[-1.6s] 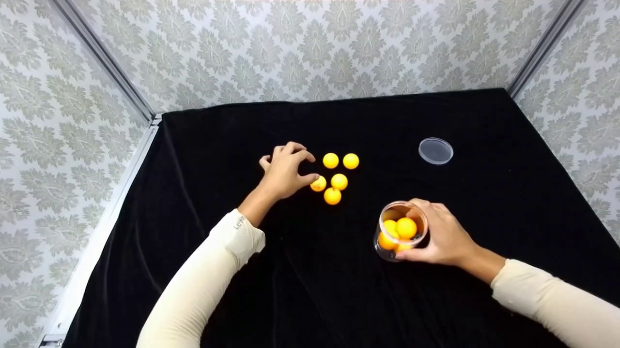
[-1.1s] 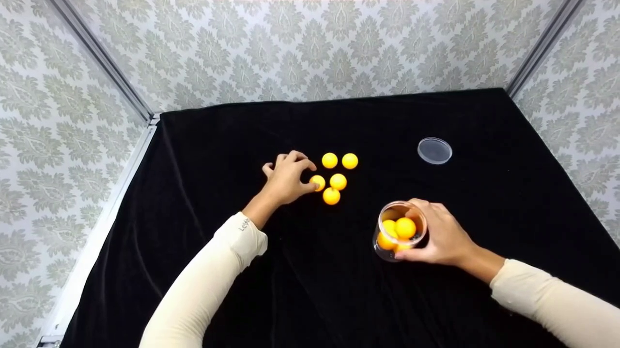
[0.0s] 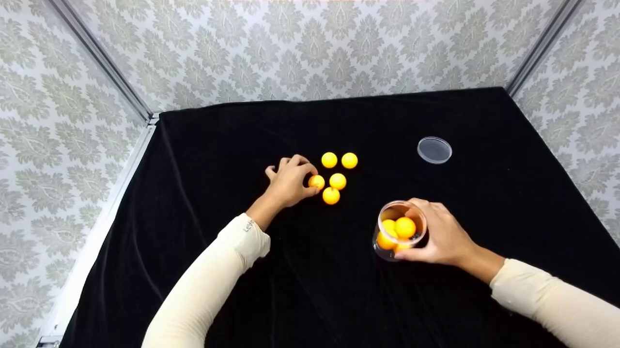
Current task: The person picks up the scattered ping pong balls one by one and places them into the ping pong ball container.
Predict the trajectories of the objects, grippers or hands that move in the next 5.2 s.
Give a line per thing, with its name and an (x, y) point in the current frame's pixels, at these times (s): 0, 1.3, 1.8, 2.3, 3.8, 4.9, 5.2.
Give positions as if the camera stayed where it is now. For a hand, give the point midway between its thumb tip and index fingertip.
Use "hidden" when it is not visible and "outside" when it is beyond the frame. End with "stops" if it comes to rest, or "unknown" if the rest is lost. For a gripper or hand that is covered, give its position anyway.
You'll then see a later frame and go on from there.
orange ping pong ball: (316, 183) (352, 180) (378, 192) (397, 209) (390, 219) stops
left hand: (313, 182) (347, 179) (373, 192) (391, 207) (382, 197) (330, 178) (327, 181)

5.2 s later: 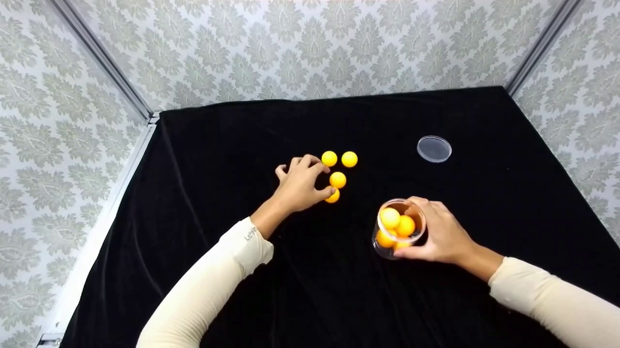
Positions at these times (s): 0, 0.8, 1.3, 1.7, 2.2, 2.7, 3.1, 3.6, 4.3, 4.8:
orange ping pong ball: (332, 195) (332, 195) (332, 195) (332, 194) (330, 192) (334, 184) (357, 183) (387, 194) (410, 213) (411, 217)
left hand: (327, 179) (327, 190) (326, 192) (326, 193) (326, 193) (330, 184) (353, 183) (381, 194) (403, 213) (404, 214)

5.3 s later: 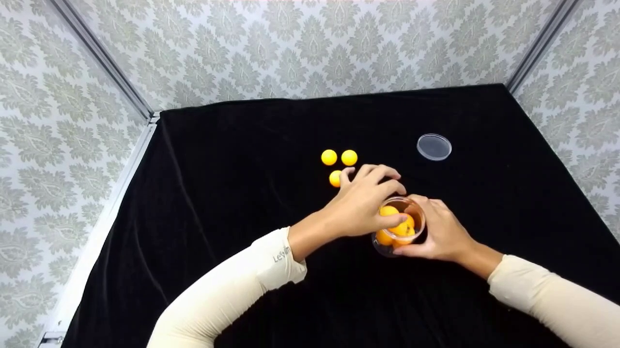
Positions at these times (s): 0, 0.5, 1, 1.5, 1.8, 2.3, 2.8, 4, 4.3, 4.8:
orange ping pong ball: (336, 179) (336, 179) (336, 179) (336, 179) (336, 179) (337, 178) (337, 178) (350, 179) (358, 177) (389, 186)
left hand: (398, 204) (375, 176) (346, 165) (336, 170) (335, 175) (333, 178) (331, 180) (344, 179) (353, 177) (382, 186)

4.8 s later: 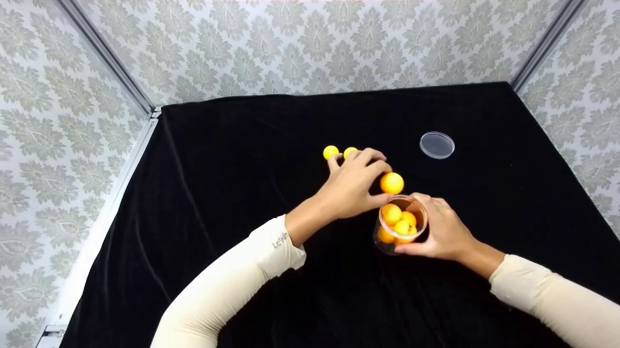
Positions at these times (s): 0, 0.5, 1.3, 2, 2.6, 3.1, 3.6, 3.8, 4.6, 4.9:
orange ping pong ball: (391, 184) (407, 201) (411, 211) stops
left hand: (384, 184) (398, 200) (402, 204) (397, 197) (379, 176) (359, 159) (342, 150) (339, 149) (328, 148) (327, 149)

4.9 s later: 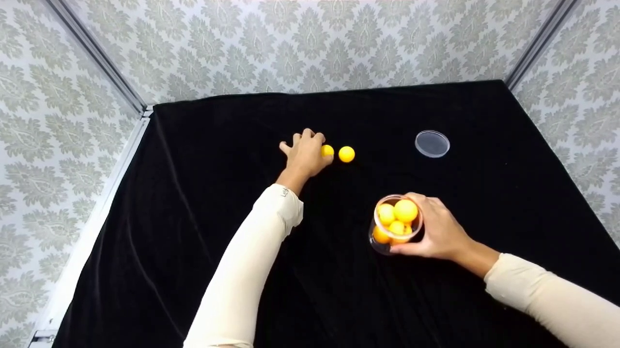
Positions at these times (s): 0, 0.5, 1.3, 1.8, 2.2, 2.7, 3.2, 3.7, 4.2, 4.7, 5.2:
orange ping pong ball: (327, 152) (326, 152) (325, 151) (333, 156) (351, 172) (377, 192) (390, 208) (393, 211) (392, 218) stops
left hand: (322, 148) (321, 151) (321, 151) (330, 156) (346, 171) (372, 193) (384, 209) (387, 212) (388, 213) (387, 203) (375, 175)

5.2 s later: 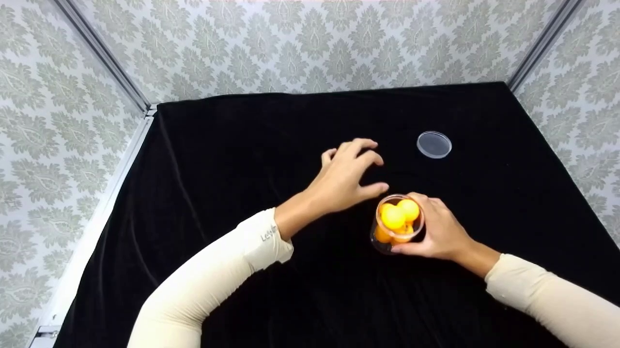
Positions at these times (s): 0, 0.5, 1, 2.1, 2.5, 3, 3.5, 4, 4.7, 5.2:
orange ping pong ball: (349, 154) (349, 154) (349, 154) (350, 153) (350, 154) (353, 156) (360, 158) (381, 173) (397, 189) (396, 195)
left hand: (378, 174) (359, 147) (343, 138) (344, 152) (344, 151) (347, 153) (355, 157) (374, 172) (391, 187) (388, 192)

